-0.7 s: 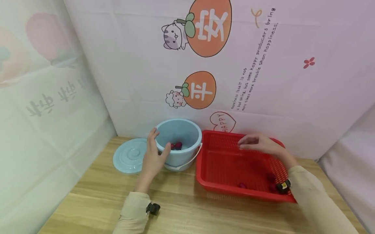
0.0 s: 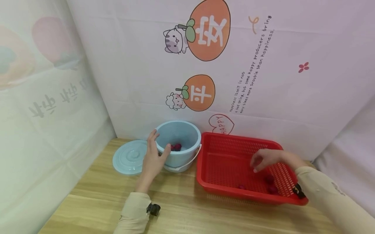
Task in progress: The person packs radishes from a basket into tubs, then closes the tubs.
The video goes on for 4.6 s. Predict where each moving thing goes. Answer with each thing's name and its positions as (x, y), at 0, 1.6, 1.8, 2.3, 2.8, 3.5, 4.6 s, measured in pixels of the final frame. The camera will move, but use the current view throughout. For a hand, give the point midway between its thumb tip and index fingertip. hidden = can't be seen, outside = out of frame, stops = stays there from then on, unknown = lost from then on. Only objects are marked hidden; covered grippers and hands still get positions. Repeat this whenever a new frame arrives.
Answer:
small red radish: (269, 179) (266, 171) (256, 160) (235, 144) (218, 136) (195, 132) (182, 140)
right hand: (256, 169) (268, 173) (256, 163) (238, 144) (223, 135) (200, 131) (186, 140)

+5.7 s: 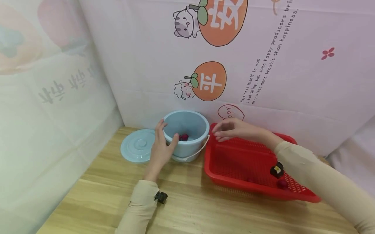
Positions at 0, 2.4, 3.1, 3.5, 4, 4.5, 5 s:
small red radish: (282, 184) hidden (254, 175) (249, 164) (239, 151) (220, 133) (201, 125)

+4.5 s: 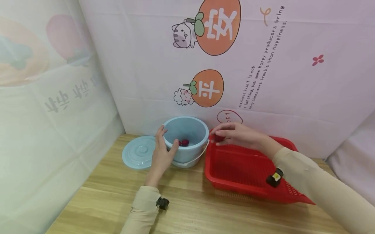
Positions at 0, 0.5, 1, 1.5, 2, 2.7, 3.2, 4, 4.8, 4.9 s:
small red radish: (219, 137) (200, 130) (192, 133) (192, 137) (189, 142) hidden hidden hidden hidden hidden
right hand: (217, 134) (200, 126) (191, 132) (190, 142) (190, 144) (202, 136) (223, 136) (238, 166) (240, 184) (240, 185)

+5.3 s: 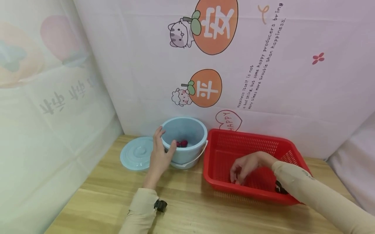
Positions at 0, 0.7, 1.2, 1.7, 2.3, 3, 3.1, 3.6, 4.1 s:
small red radish: (236, 178) (227, 161) (218, 147) (206, 136) (195, 132) (193, 137) (192, 138) hidden hidden
right hand: (239, 183) (231, 159) (221, 146) (210, 135) (199, 132) (197, 137) (197, 136) (212, 133) (225, 143)

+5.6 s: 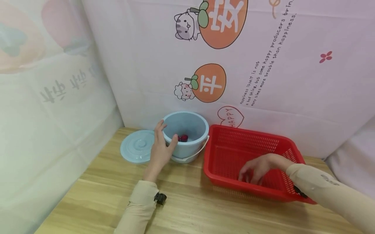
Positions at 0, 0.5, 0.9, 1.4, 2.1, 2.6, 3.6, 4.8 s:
small purple-red radish: (247, 178) (242, 172) (230, 154) (221, 142) (204, 129) (196, 128) hidden hidden
left hand: (175, 129) (175, 129) (174, 129) (175, 130) (175, 130) (175, 129) (174, 130) (134, 137)
right hand: (249, 186) (245, 175) (236, 156) (226, 144) (208, 131) (200, 130) (200, 130) (148, 148)

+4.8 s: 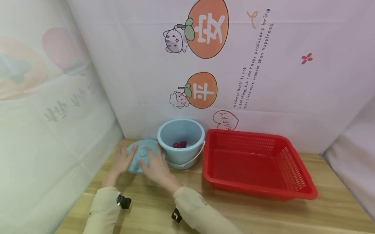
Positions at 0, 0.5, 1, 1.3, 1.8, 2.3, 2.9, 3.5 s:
light blue round lid: (142, 155) (143, 155) (143, 154) (141, 154) (133, 155) (120, 145) (156, 127) (183, 132)
left hand: (134, 144) (135, 149) (134, 150) (133, 148) (124, 148) (114, 146) (149, 128) (176, 130)
right hand: (147, 154) (142, 157) (152, 154) (153, 152) (150, 151) (140, 143) (173, 126) (198, 131)

